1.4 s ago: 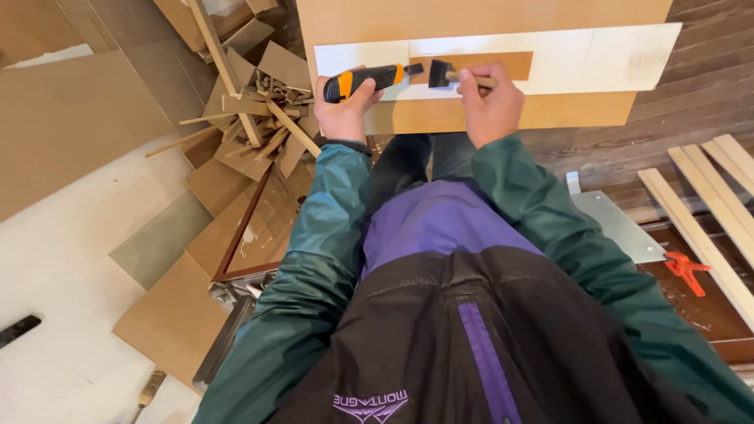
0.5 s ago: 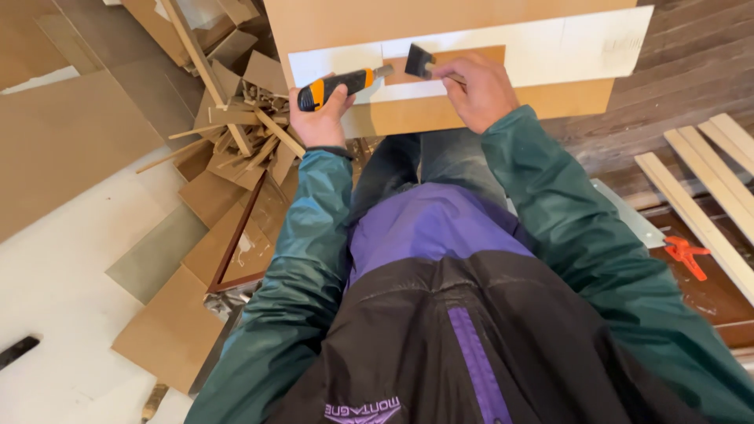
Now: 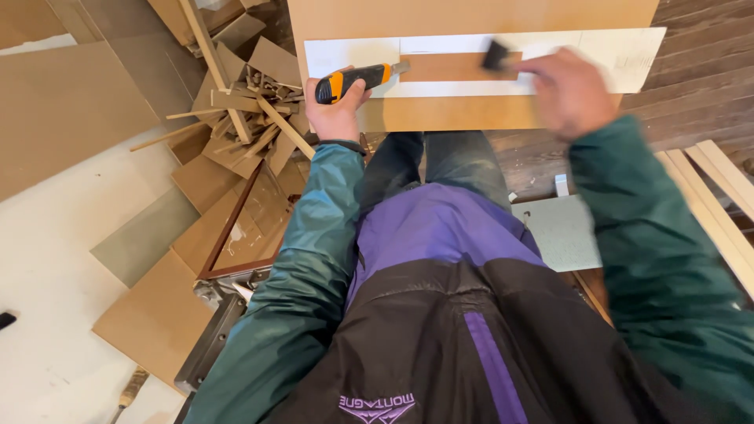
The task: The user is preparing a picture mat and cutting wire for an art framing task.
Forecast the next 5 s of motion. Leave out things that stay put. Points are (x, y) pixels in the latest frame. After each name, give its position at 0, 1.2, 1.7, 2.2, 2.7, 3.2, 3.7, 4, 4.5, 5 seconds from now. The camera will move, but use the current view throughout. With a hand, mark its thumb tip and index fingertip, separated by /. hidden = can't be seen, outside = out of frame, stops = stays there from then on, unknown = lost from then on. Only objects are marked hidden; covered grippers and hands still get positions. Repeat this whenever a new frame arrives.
black and orange utility knife: (357, 80) (512, 104) (506, 99) (505, 103) (507, 101) (507, 105) (506, 102) (470, 163) (399, 110) (371, 101)
black foam brush: (507, 60) (486, 37) (450, 53) (462, 64) (409, 65) (364, 70) (359, 51) (463, 48) (463, 70) (568, 54)
left hand: (360, 81)/(340, 77) (525, 155)/(525, 146) (524, 145)/(526, 135) (522, 147)/(526, 136) (521, 147)/(527, 135) (520, 145)/(528, 132) (515, 148)/(521, 137) (484, 175)/(470, 178) (407, 111)/(392, 116) (380, 105)/(363, 105)
right hand: (538, 82)/(520, 69) (466, 36)/(483, 10) (418, 58)/(424, 33) (429, 74)/(436, 48) (392, 72)/(398, 52) (347, 79)/(357, 60) (357, 47)/(358, 40) (479, 48)/(488, 37) (478, 74)/(488, 66) (597, 57)/(602, 59)

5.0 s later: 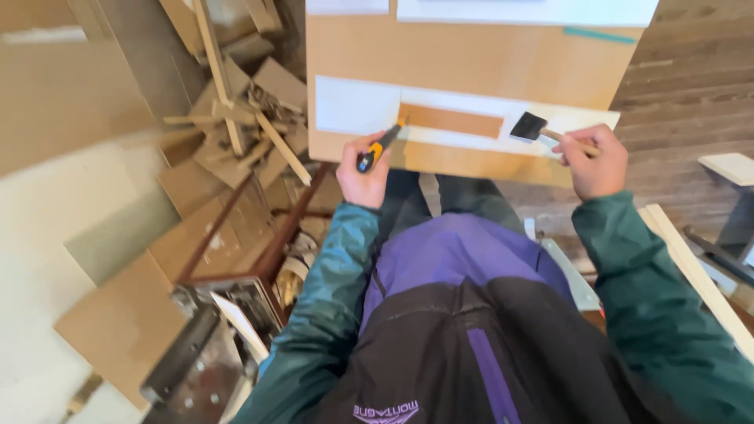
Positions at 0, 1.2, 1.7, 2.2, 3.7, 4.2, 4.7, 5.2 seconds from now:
brown paper tape strip: (451, 121) (451, 121) (451, 121) (451, 121) (449, 110) (482, 12) stops

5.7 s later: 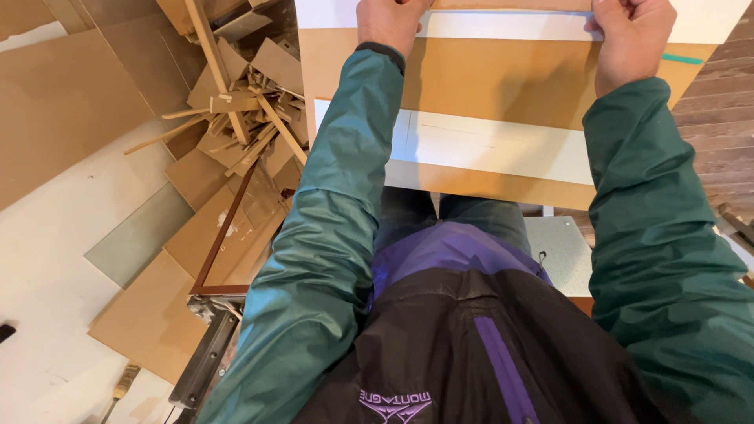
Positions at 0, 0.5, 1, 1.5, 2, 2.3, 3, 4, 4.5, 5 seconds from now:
brown paper tape strip: (511, 5) (511, 8) (510, 8) (485, 10) hidden hidden hidden outside (501, 5) (496, 3)
left hand: outside/(414, 8) outside/(416, 15) outside/(421, 17) outside/(419, 14) outside/(415, 19) outside/(414, 18) outside/(409, 23) (423, 7)/(416, 15) (415, 24)/(409, 31) (426, 7)/outside
right hand: outside/(598, 11) outside/(602, 19) (593, 4)/(598, 28) (590, 3)/(594, 22) (595, 10)/(591, 23) (590, 9)/(589, 26) outside/(621, 16) unknown

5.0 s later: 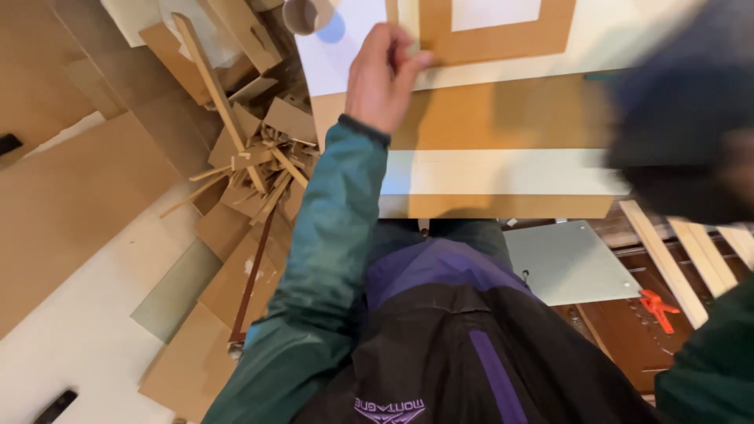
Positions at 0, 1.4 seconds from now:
gray cloth: (683, 124) (479, 175)
left hand: (431, 57)/(409, 44) (457, 202)/(460, 184)
right hand: (661, 162)/(672, 135) (470, 181)/(467, 156)

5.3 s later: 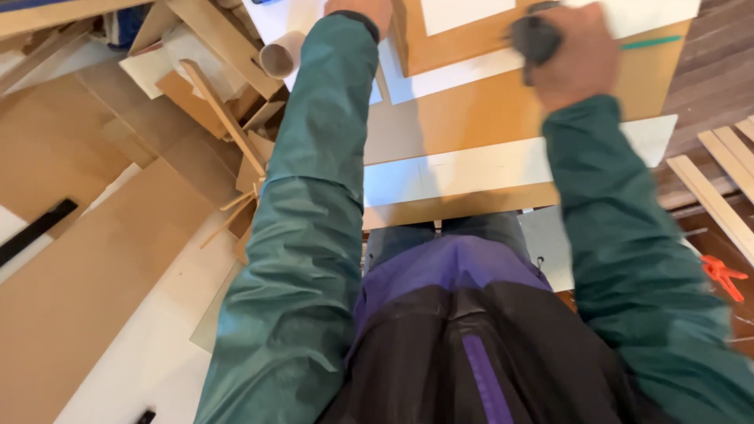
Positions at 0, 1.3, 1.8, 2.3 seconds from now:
gray cloth: (536, 39) (521, 43) (404, 72) (399, 55)
left hand: outside outside/(385, 20) unknown
right hand: (528, 40)/(528, 23) (535, 52)/(530, 37) (412, 95)/(408, 66) (413, 65)/(414, 50)

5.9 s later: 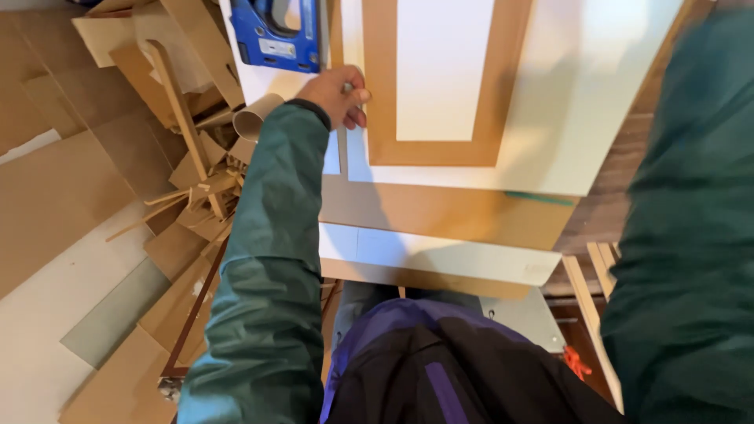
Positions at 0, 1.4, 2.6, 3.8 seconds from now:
brown paper tape strip: (434, 153) (434, 153) (422, 180) (414, 207)
long white mat strip: (422, 252) (416, 253) (429, 249) (407, 262)
green pencil: (540, 198) (564, 263) (563, 204) (565, 249)
large white mat board: (548, 88) (548, 88) (507, 144) (493, 198)
picture frame with brown taped back: (442, 71) (442, 71) (423, 143) (417, 181)
left hand: (368, 94)/(362, 100) (296, 249)/(266, 222) (369, 208)/(342, 182) (302, 242)/(267, 232)
right hand: outside (547, 266)/(551, 257) (555, 223)/(565, 208) (553, 260)/(565, 249)

